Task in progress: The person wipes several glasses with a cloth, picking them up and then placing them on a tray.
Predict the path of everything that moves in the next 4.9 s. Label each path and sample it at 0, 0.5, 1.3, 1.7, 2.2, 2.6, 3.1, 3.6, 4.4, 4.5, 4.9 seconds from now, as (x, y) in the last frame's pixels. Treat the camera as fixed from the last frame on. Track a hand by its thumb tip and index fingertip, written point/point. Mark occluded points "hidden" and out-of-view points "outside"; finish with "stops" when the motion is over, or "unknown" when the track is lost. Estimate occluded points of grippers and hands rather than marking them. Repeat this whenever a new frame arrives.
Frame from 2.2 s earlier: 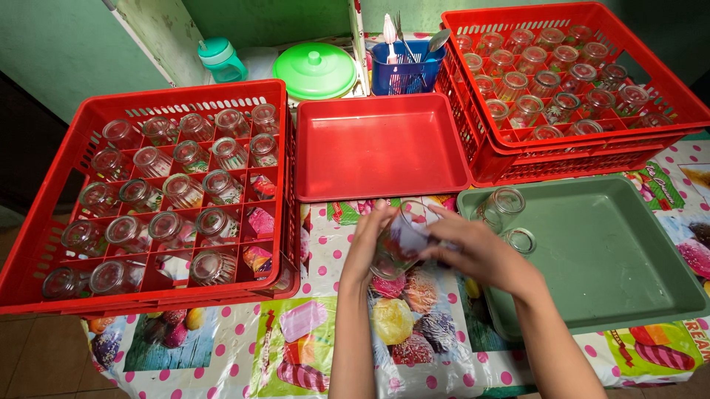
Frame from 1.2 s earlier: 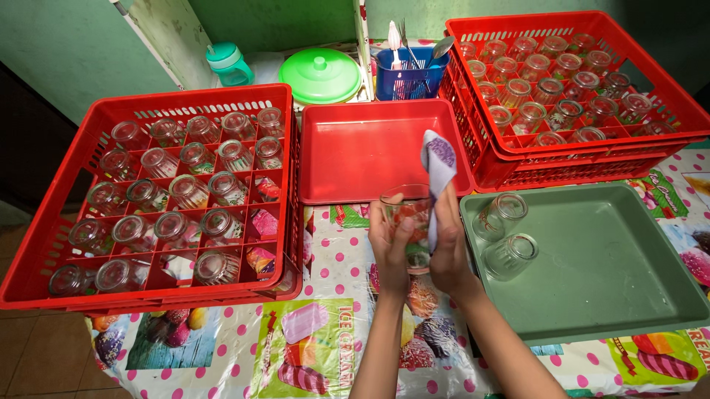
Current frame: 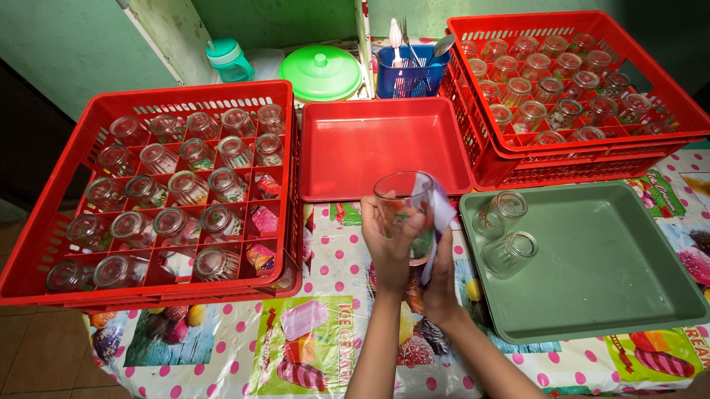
clear glass with red floral print: (407, 216) (429, 233) (431, 230) (415, 224) (435, 231) (416, 222) (451, 233) (428, 230) (541, 214) (567, 215) (586, 207)
white and purple cloth: (436, 206) (452, 180) (460, 183) (438, 200) (453, 180) (429, 198) (420, 184) (447, 272) (558, 233) (583, 230) (614, 197)
left hand: (419, 215)/(396, 197) (412, 227)/(423, 215) (395, 215)/(427, 208) (412, 221)/(398, 195) (395, 215)/(430, 206) (367, 210)/(391, 187) (478, 266)/(450, 206) (460, 250)/(418, 194) (543, 233)/(528, 217) (547, 249)/(528, 228) (543, 228)/(538, 227)
right hand: (449, 263)/(433, 209) (480, 228)/(459, 176) (472, 238)/(470, 177) (457, 253)/(445, 202) (483, 226)/(462, 179) (444, 249)/(446, 204) (486, 221)/(443, 203) (480, 233)/(434, 231) (561, 225)/(555, 215) (587, 222)/(584, 214) (559, 210)/(603, 193)

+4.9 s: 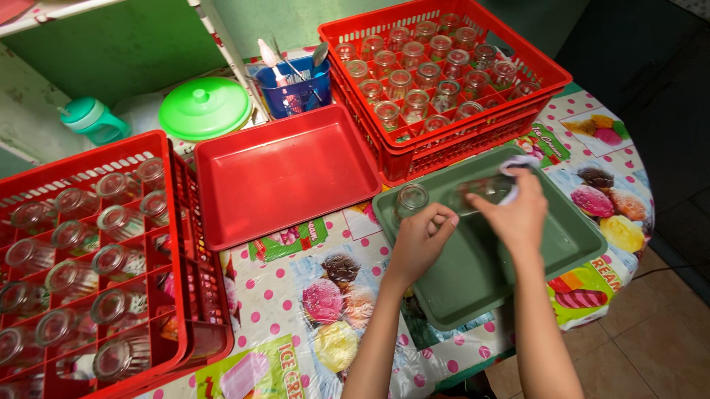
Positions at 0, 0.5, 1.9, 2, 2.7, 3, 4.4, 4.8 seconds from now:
clear glass with red floral print: (486, 193) (474, 187) (438, 204) stops
white and purple cloth: (516, 174) (478, 168) (301, 203) (292, 209) (264, 223) (249, 222) (341, 178) (316, 224)
clear glass with ribbed base: (123, 358) (123, 358) (231, 243) (226, 244) (157, 268) (181, 233) (327, 215) (311, 215)
left hand: (454, 220)/(451, 218) (467, 209)/(465, 211) (256, 230)/(227, 222) (255, 247)/(224, 240) (182, 255)/(133, 267) (193, 235)/(165, 252) (346, 231)/(323, 213) (283, 211)/(292, 190)
right hand: (472, 195)/(506, 172) (460, 199)/(483, 167) (305, 205)/(307, 199) (295, 211)/(298, 203) (281, 227)/(275, 214) (268, 229)/(258, 211) (375, 181)/(345, 177) (322, 252)/(305, 219)

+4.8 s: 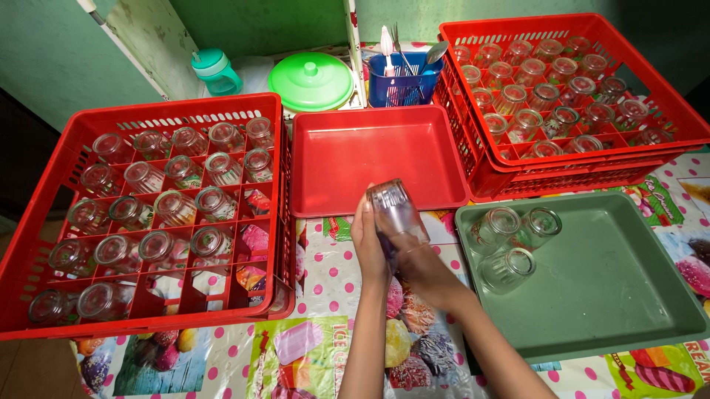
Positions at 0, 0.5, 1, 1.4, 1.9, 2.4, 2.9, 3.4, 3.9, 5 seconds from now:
white and purple cloth: (394, 224) (398, 235) (403, 239) (404, 205) (398, 216) (392, 205) (417, 203) (402, 209) (412, 201) (412, 186)
clear glass with ribbed base: (397, 215) (403, 210) (408, 201) (408, 201) (401, 202) (392, 203) (407, 229) (371, 208) (382, 214) (384, 220)
left hand: (366, 205)/(374, 186) (388, 208)/(387, 191) (393, 202)/(392, 182) (388, 200)/(390, 181) (387, 207)/(378, 184) (367, 203)/(375, 195) (403, 234)/(409, 216) (375, 219)/(357, 197) (385, 221)/(363, 198) (396, 230)/(371, 206)
right hand: (396, 253)/(383, 217) (449, 232)/(393, 203) (415, 225)/(399, 207) (386, 246)/(386, 201) (395, 247)/(385, 204) (405, 234)/(397, 217) (412, 186)/(416, 186) (397, 257)/(397, 215) (414, 238)/(417, 199) (413, 243)/(410, 195)

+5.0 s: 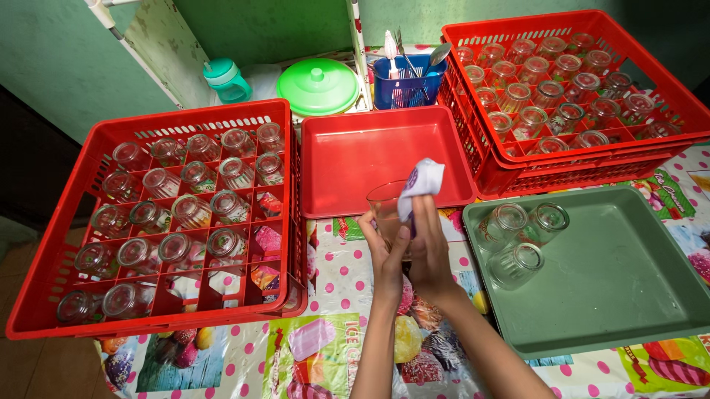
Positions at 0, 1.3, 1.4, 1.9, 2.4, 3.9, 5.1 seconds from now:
white and purple cloth: (420, 185) (425, 198) (429, 202) (435, 176) (440, 216) (428, 217) (426, 229)
clear glass with ribbed base: (394, 219) (406, 224) (400, 225) (405, 226) (406, 226) (411, 224) (401, 216)
left hand: (405, 229)/(380, 206) (428, 245)/(383, 217) (419, 236)/(381, 218) (399, 233)/(392, 223) (420, 239)/(386, 223) (396, 241)/(392, 212) (395, 236)/(387, 210)
right hand: (422, 240)/(418, 195) (458, 238)/(439, 200) (451, 253)/(435, 208) (454, 225)/(434, 182) (435, 269)/(432, 221) (457, 245)/(435, 211) (435, 284)/(412, 237)

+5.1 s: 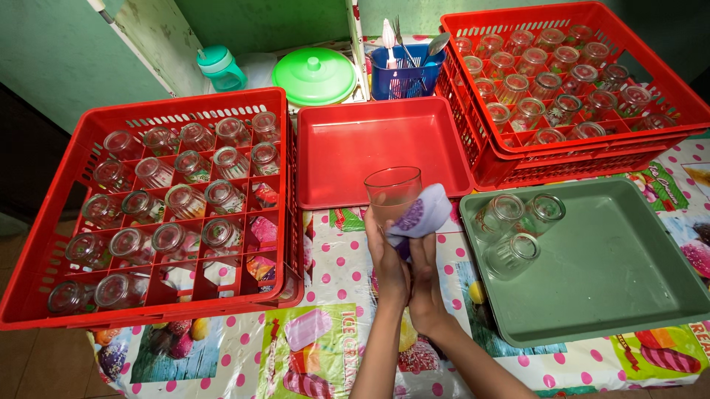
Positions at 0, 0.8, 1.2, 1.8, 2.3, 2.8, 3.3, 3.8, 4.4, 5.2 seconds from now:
white and purple cloth: (420, 215) (426, 200) (440, 165) (398, 225) (412, 233) (404, 223) (401, 228) (420, 249) (407, 224) (429, 175)
clear glass with ribbed base: (395, 203) (391, 207) (409, 216) (405, 227) (418, 224) (414, 224) (408, 222) (415, 235) (409, 222) (401, 220)
left hand: (389, 222)/(381, 197) (420, 237)/(380, 198) (424, 240)/(386, 202) (391, 222)/(384, 197) (389, 220)/(414, 212) (410, 236)/(399, 196) (405, 231)/(391, 195) (393, 252)/(417, 208) (366, 220)/(409, 204) (406, 225)/(399, 199)
right hand: (430, 270)/(407, 223) (434, 256)/(408, 212) (454, 222)/(427, 178) (403, 279)/(386, 238) (462, 283)/(410, 221) (388, 295)/(399, 262) (392, 309)/(387, 242) (455, 296)/(415, 229) (403, 261)/(408, 246) (423, 228)/(422, 193)

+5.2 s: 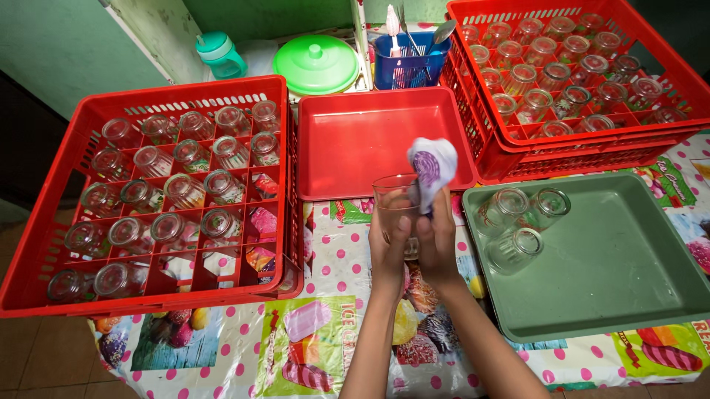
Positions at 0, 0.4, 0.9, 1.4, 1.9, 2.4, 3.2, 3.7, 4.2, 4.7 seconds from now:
white and purple cloth: (430, 168) (411, 226) (434, 158) (437, 216) (453, 163) (438, 206) (435, 192) (458, 160) (435, 204) (447, 163)
clear glass with ribbed base: (401, 214) (384, 200) (411, 217) (393, 200) (420, 209) (396, 200) (397, 193) (425, 204) (398, 195) (415, 205)
left hand: (406, 219)/(399, 192) (384, 210)/(362, 192) (418, 230)/(382, 192) (412, 227)/(371, 202) (448, 235)/(409, 197) (412, 214)/(379, 201) (409, 205)/(373, 184) (408, 214)/(415, 188) (363, 202)/(375, 186) (431, 224)/(408, 198)
right hand: (423, 222)/(422, 186) (413, 270)/(398, 233) (444, 191)/(432, 158) (437, 254)/(416, 230) (458, 201)/(449, 161) (429, 244)/(422, 221) (428, 227)/(423, 196) (461, 194)/(458, 156) (415, 236)/(420, 207) (449, 196)/(448, 158)

